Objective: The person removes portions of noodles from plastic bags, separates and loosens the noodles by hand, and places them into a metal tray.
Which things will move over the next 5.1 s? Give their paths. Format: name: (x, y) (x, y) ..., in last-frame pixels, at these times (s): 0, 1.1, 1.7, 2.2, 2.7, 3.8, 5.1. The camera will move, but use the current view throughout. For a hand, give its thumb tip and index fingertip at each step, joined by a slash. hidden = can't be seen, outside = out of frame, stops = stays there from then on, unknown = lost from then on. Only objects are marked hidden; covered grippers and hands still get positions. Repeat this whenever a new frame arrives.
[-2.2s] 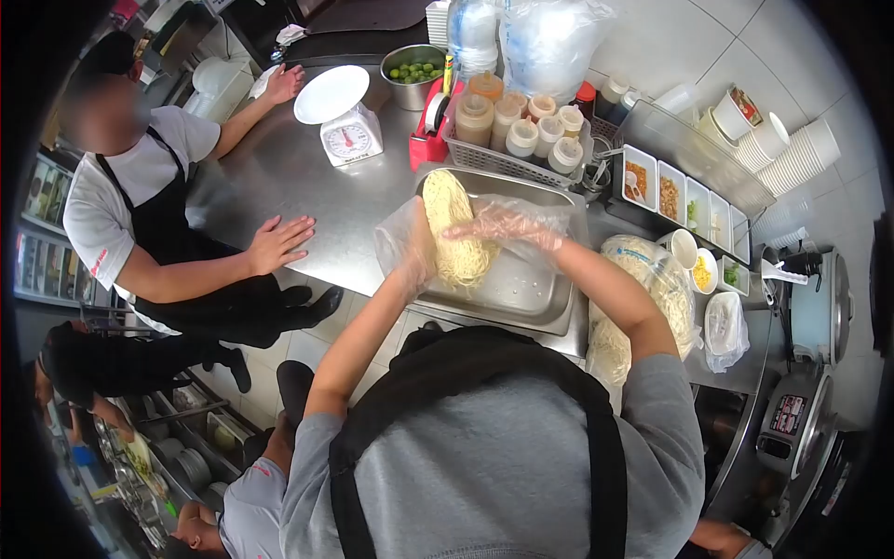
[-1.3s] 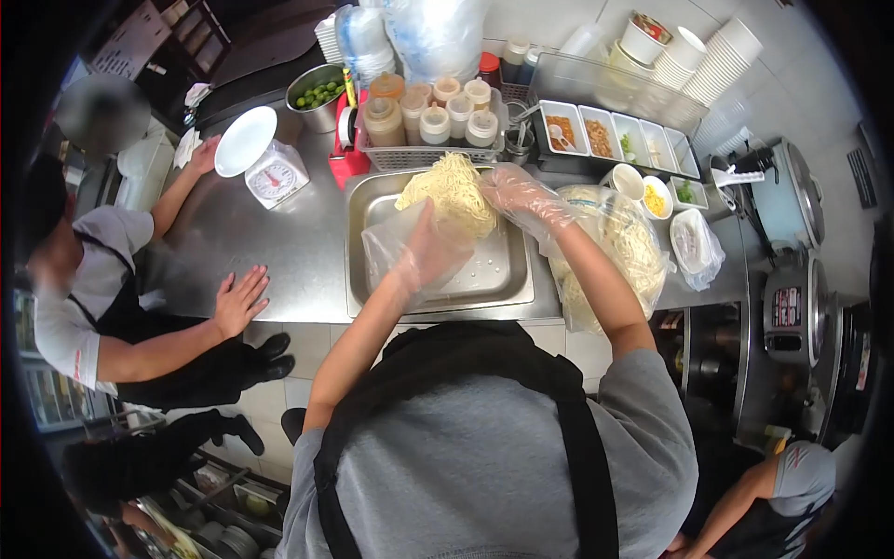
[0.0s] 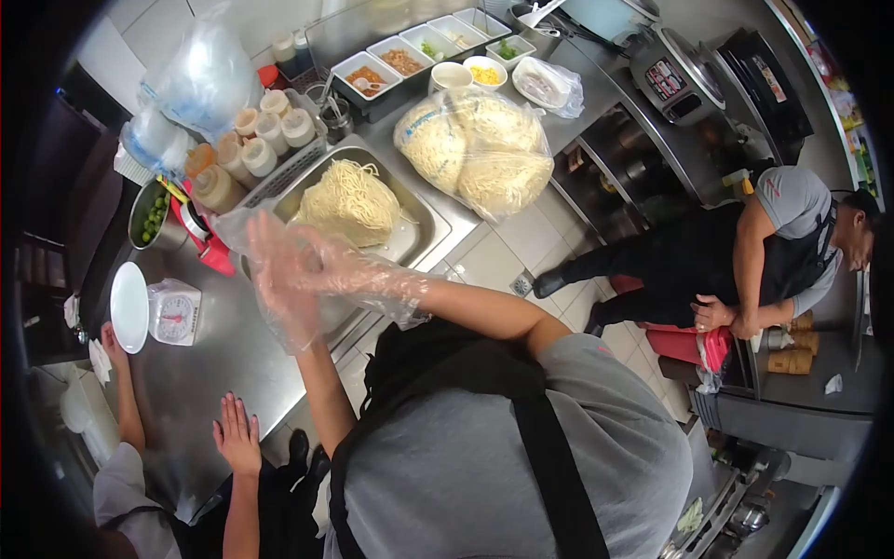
large clear bag of noodle packs: (478, 151) (502, 146) (498, 146) (507, 147) (512, 135) (488, 166) (493, 146)
left hand: (266, 266)/(258, 221) (473, 97)/(449, 72) (461, 104)/(436, 81) (484, 141)/(477, 116) (522, 142)/(514, 143) (474, 186)/(466, 188) (532, 218)/(513, 186)
right hand: (294, 286)/(289, 249) (486, 131)/(473, 129) (496, 135)/(488, 127) (506, 107)/(499, 105) (511, 98)/(509, 102) (455, 131)/(456, 133) (430, 75)/(433, 75)

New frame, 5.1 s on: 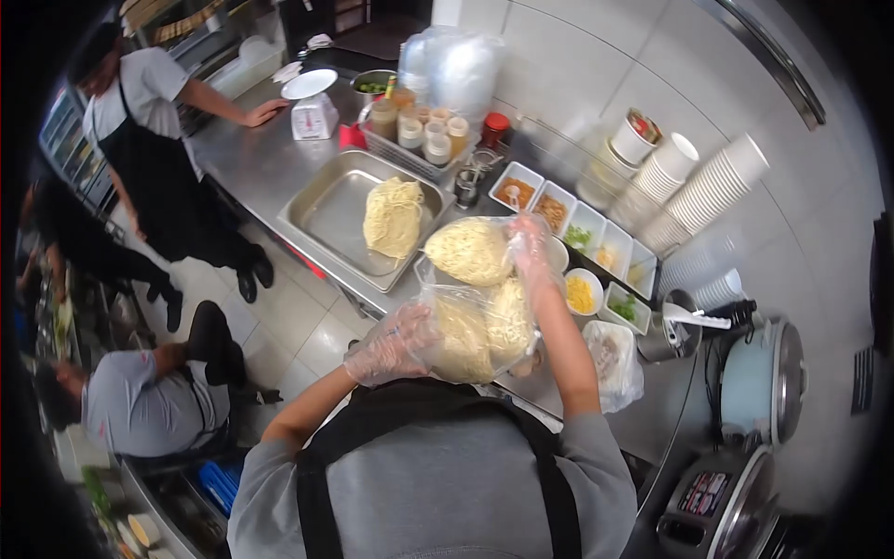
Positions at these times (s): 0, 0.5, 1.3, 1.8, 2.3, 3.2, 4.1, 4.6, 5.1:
large clear bag of noodle packs: (478, 305) (478, 299) (428, 254) stops
bundle of yellow noodles: (468, 252) (469, 252) (372, 194) (331, 208) (339, 205) (348, 190) (334, 188) (343, 188) (340, 211)
small clear plastic noodle bag: (471, 249) (472, 249) (375, 187) (332, 201) (337, 199) (349, 187) (337, 185) (346, 187) (343, 206)
left hand: (424, 372)/(441, 334) (415, 329)/(434, 307) (352, 181)/(354, 149) (320, 179)/(321, 178) (322, 181)/(321, 173) (330, 197)/(339, 184) (307, 217)/(309, 207) (340, 208)/(355, 191) (330, 184)/(342, 178)
right hand: (519, 218)/(521, 221) (504, 219)/(513, 222) (352, 150)/(370, 152) (310, 160)/(325, 170) (327, 178)/(334, 180) (336, 160)/(351, 156) (335, 143)/(350, 144) (327, 149)/(347, 160) (359, 168)/(358, 165)

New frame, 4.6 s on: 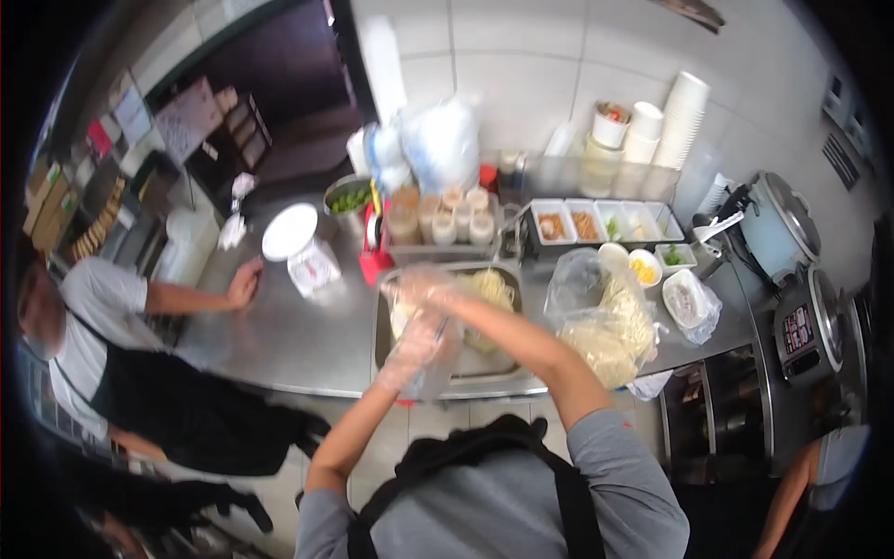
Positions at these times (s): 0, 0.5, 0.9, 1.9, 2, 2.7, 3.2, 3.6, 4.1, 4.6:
bundle of yellow noodles: (415, 316) (414, 343) (423, 340) (433, 335) (435, 334) (416, 309) (413, 320) stops
small clear plastic noodle bag: (418, 313) (414, 337) (419, 333) (429, 329) (431, 328) (411, 304) (414, 320) stops
left hand: (448, 336)/(450, 312) (421, 321)/(427, 308) (422, 316)/(425, 305) (451, 334)/(442, 327) (453, 337)/(443, 333) (408, 326)/(406, 311) (399, 297)/(388, 294) (398, 303)/(389, 301) (399, 303)/(394, 300) (386, 323)/(384, 315)
right hand: (385, 289)/(403, 288) (418, 288)/(408, 285) (425, 303)/(415, 295) (415, 261)/(420, 254) (416, 262)/(421, 256) (402, 274)/(411, 271) (423, 294)/(424, 292) (442, 319)/(443, 314) (444, 315)/(437, 319) (448, 301)/(438, 303)

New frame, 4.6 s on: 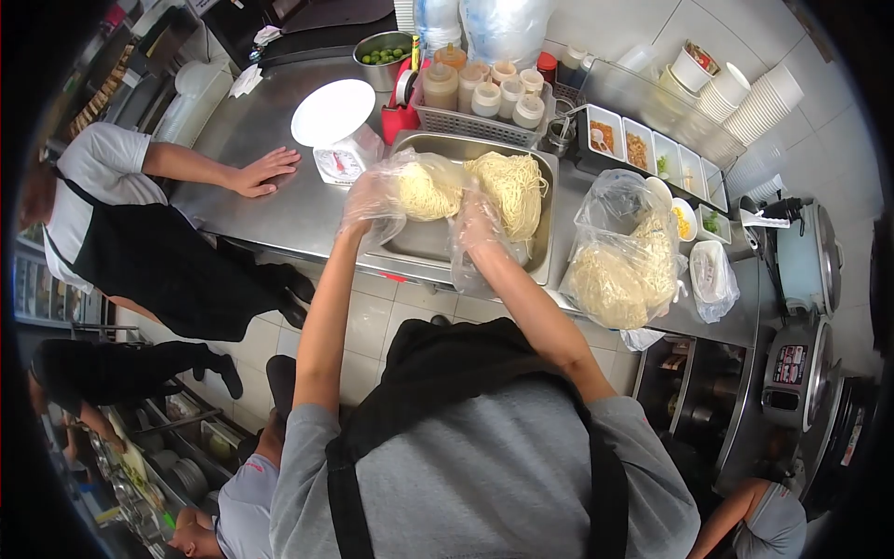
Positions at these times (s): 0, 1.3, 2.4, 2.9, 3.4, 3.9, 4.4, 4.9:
bundle of yellow noodles: (425, 190) (424, 189) (431, 206) (441, 213) (440, 205) (446, 208) stops
small clear plastic noodle bag: (425, 187) (426, 189) (417, 192) (429, 184) (440, 178) (433, 170) (439, 138) (411, 106)
left hand: (396, 185)/(396, 177) (388, 170)/(400, 160) (412, 156)/(403, 155) (421, 149)/(421, 137) (393, 157)/(394, 153) (436, 190)/(424, 158) (443, 142)/(441, 139) (398, 103)/(408, 111)
right hand: (472, 177)/(460, 178) (450, 167)/(442, 151) (450, 239)/(441, 157) (430, 162)/(434, 157) (446, 132)/(438, 134) (417, 126)/(412, 127) (442, 127)/(451, 82) (480, 171)/(498, 114)

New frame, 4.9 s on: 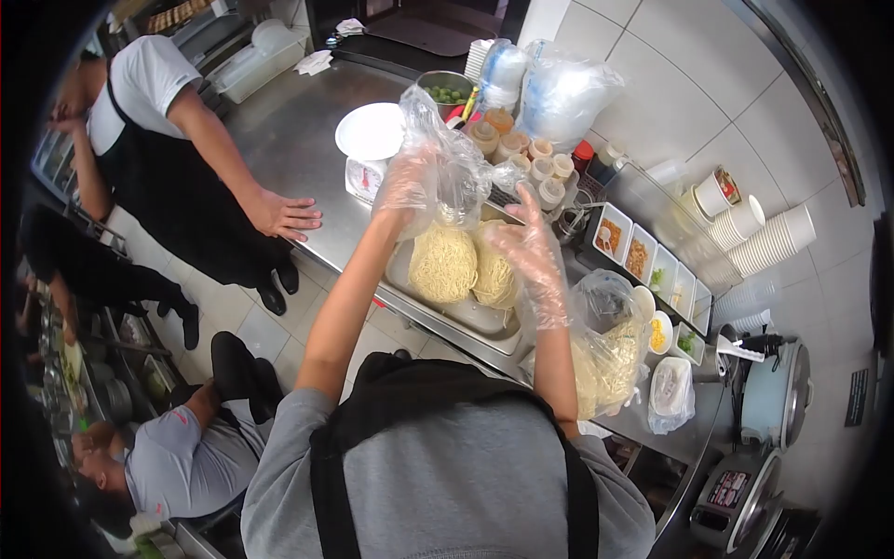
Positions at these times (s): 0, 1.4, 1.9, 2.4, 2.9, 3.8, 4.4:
small clear plastic noodle bag: (447, 157) outside outside outside outside hidden hidden
left hand: (437, 150)/(443, 159) outside outside outside outside unknown
right hand: (484, 236)/(519, 190) outside outside outside outside outside outside

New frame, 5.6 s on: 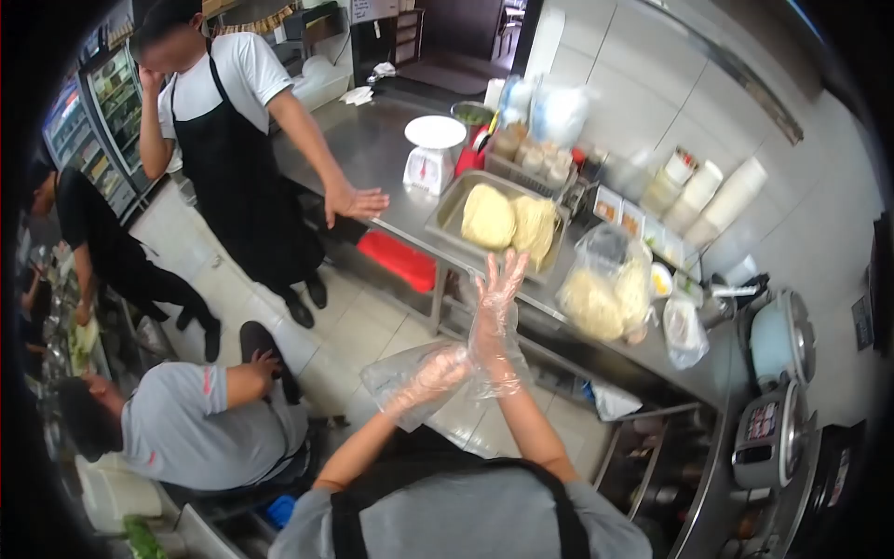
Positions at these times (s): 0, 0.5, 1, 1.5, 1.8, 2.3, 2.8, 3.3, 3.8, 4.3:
left hand: (468, 364)/(468, 360) (456, 199)/(461, 192) (470, 198)/(478, 200) (480, 200)/(480, 184) (456, 225)/(474, 189) (483, 226)/(484, 193) (485, 208)/(485, 195) (475, 199)/(480, 202) (478, 196)/(485, 195) (482, 213)/(489, 204)
right hand: (483, 298)/(525, 254) (486, 223)/(511, 218) (479, 216)/(500, 198) (478, 222)/(512, 188) (485, 222)/(505, 194) (484, 223)/(503, 188) (483, 206)/(500, 189) (481, 209)/(499, 197) (465, 220)/(505, 189) (477, 225)/(512, 202)

